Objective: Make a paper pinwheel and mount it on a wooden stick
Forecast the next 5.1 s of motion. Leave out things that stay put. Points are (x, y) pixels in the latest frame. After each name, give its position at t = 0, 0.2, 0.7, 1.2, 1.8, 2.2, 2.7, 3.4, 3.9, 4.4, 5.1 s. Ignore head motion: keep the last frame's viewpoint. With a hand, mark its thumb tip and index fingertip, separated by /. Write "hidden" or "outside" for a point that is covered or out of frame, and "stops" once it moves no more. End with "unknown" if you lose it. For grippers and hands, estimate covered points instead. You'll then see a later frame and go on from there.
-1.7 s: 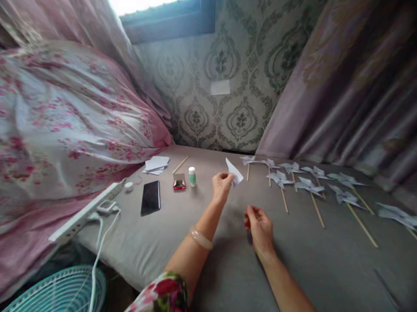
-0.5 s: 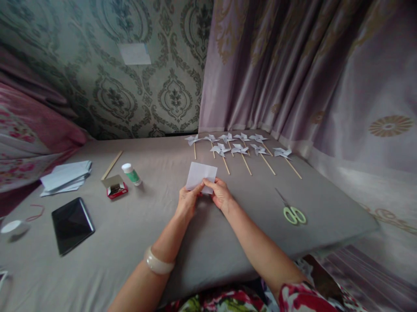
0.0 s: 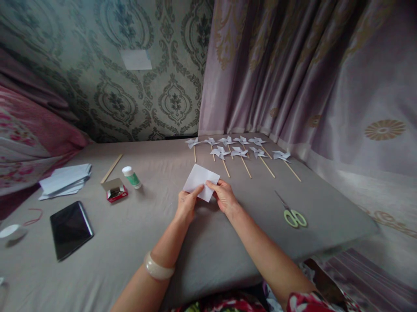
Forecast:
white paper square: (202, 181) (200, 183) (190, 180) (188, 174) (191, 172) (192, 164) (185, 164) (189, 168) stops
green-handled scissors: (291, 213) (291, 213) (290, 214) (290, 214) (289, 212) (227, 179) (207, 189) (203, 195) stops
left hand: (206, 185)/(202, 183) (203, 185)/(200, 187) (199, 186)/(195, 188) (196, 183)/(193, 187) (193, 179)/(189, 186) (196, 174)/(191, 180) (189, 173)/(185, 179) (192, 177)/(190, 182) stops
right hand: (206, 181)/(208, 180) (228, 185)/(230, 183) (296, 219)/(300, 222) (287, 220)/(303, 225) (287, 217)/(291, 222) (219, 185)/(224, 193) (201, 194)/(211, 204) (198, 201)/(205, 213) (197, 201)/(205, 212) stops

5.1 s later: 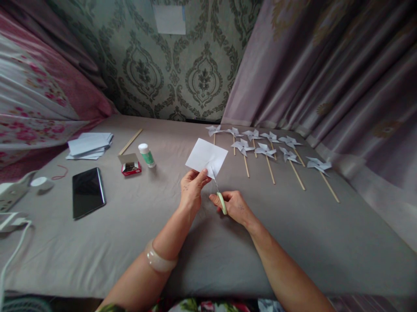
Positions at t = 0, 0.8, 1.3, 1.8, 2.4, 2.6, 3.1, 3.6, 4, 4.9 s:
white paper square: (207, 158) (207, 157) (214, 159) (214, 161) (214, 162) (214, 162) (202, 158) (215, 166) (221, 174) (227, 166)
green-handled scissors: (220, 194) (220, 193) (224, 192) (223, 191) (223, 190) (223, 190) (221, 195) (249, 175) stops
left hand: (209, 170)/(205, 175) (210, 170)/(206, 175) (216, 173)/(212, 175) (215, 172)/(208, 178) (215, 172)/(207, 175) (214, 172)/(207, 174) (205, 168)/(199, 171) (210, 175)/(208, 170) (215, 174)/(211, 172) (229, 181)/(221, 185)
right hand: (208, 198)/(219, 210) (209, 196)/(220, 209) (212, 193)/(221, 205) (212, 193)/(221, 205) (212, 193)/(220, 205) (213, 193)/(221, 206) (212, 198)/(220, 207) (239, 174)/(236, 181) (235, 177)/(238, 186) (237, 177)/(239, 183)

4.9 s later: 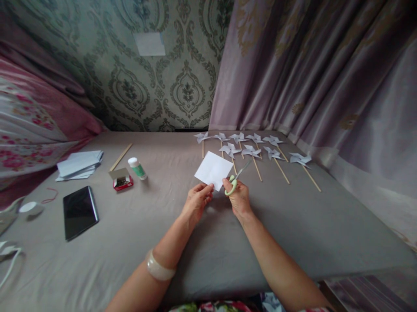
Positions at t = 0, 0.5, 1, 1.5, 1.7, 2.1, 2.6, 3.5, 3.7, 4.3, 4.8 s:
white paper square: (214, 171) (209, 169) (192, 165) (194, 166) (193, 165) (194, 166) (193, 165) (193, 165) (193, 165) (203, 166) (204, 166)
green-handled scissors: (235, 179) (234, 180) (213, 198) (213, 197) (213, 197) (213, 197) (212, 197) (213, 196) (213, 196) (215, 194) (216, 193)
left hand: (216, 185)/(211, 189) (211, 183)/(206, 188) (195, 175)/(191, 180) (198, 176)/(195, 180) (198, 176)/(195, 180) (198, 176)/(194, 180) (198, 176)/(194, 181) (198, 175)/(194, 181) (198, 175)/(194, 181) (204, 178)/(204, 181) (206, 179)/(205, 182)
right hand: (223, 179)/(227, 185) (222, 179)/(224, 187) (203, 201)/(213, 210) (203, 199)/(212, 212) (203, 199)/(213, 211) (204, 199)/(213, 212) (202, 201)/(213, 211) (203, 200)/(215, 211) (203, 200)/(215, 211) (204, 197)/(214, 207) (205, 196)/(215, 206)

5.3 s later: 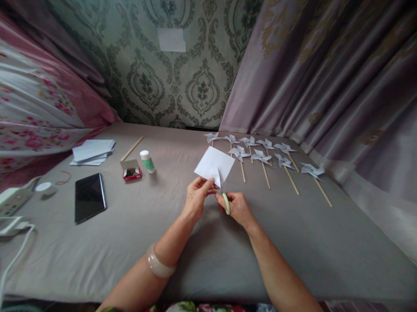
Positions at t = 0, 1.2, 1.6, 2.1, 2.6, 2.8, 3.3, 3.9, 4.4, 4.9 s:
white paper square: (215, 166) (203, 160) (216, 171) (223, 182) (226, 182) (230, 178) (228, 176) (203, 161) (205, 165) (206, 165)
green-handled scissors: (224, 195) (233, 188) (251, 180) (248, 181) (250, 182) (254, 181) (252, 183) (225, 196) (219, 200) (220, 198)
left hand: (215, 179)/(213, 183) (202, 172)/(198, 178) (209, 177)/(209, 180) (214, 180)/(214, 182) (211, 176)/(212, 180) (215, 177)/(214, 184) (226, 188)/(221, 191) (206, 174)/(200, 178) (208, 176)/(202, 181) (209, 176)/(203, 180)
right hand: (214, 197)/(222, 208) (223, 188)/(226, 200) (241, 177)/(238, 184) (237, 182)/(240, 188) (239, 182)/(245, 190) (242, 179)/(247, 188) (241, 179)/(244, 189) (217, 194)/(218, 208) (209, 202)/(217, 213) (211, 200)/(216, 213)

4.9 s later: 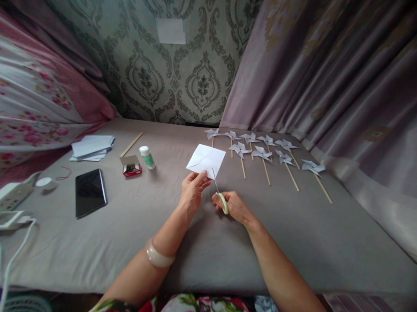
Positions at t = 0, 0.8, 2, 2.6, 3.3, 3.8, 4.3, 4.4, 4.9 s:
white paper square: (206, 161) (205, 161) (213, 162) (213, 163) (214, 162) (200, 158) (214, 168) (217, 170) (225, 180)
green-handled scissors: (220, 194) (220, 194) (223, 192) (223, 191) (223, 192) (230, 187) (246, 178) stops
left hand: (209, 172)/(203, 176) (208, 171)/(202, 177) (215, 175)/(213, 178) (215, 175)/(212, 179) (214, 175)/(211, 179) (200, 170)/(196, 173) (209, 175)/(207, 172) (210, 176)/(209, 172) (214, 175)/(213, 173)
right hand: (211, 196)/(216, 209) (209, 196)/(217, 208) (212, 193)/(220, 204) (215, 193)/(221, 205) (213, 194)/(220, 204) (219, 186)/(223, 196) (235, 176)/(235, 183) (235, 176)/(236, 184) (234, 179)/(240, 186)

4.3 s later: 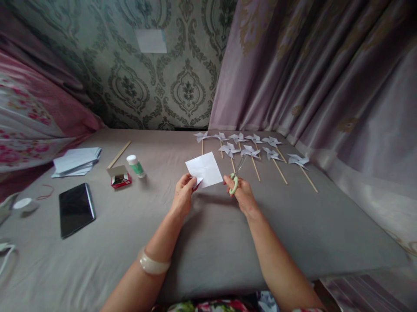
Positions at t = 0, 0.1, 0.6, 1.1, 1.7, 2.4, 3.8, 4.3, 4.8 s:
white paper square: (204, 171) (207, 172) (215, 181) (217, 174) (192, 161) (195, 166) (198, 164) (205, 167) (204, 168)
green-handled scissors: (235, 178) (235, 178) (234, 179) (239, 179) (212, 198) (211, 197) (212, 194) (215, 194) (215, 193)
left hand: (199, 178)/(198, 175) (201, 179)/(200, 175) (204, 178)/(203, 176) (218, 186)/(213, 188) (196, 173)/(192, 178) (199, 175)/(195, 178) (203, 176)/(200, 179) (208, 179)/(206, 181) (207, 179)/(206, 180)
right hand: (224, 176)/(226, 183) (224, 177)/(226, 184) (224, 180)/(230, 186) (227, 176)/(230, 181) (202, 200)/(208, 212) (201, 200)/(211, 211) (204, 199)/(212, 209) (205, 197)/(212, 204) (205, 196)/(214, 206)

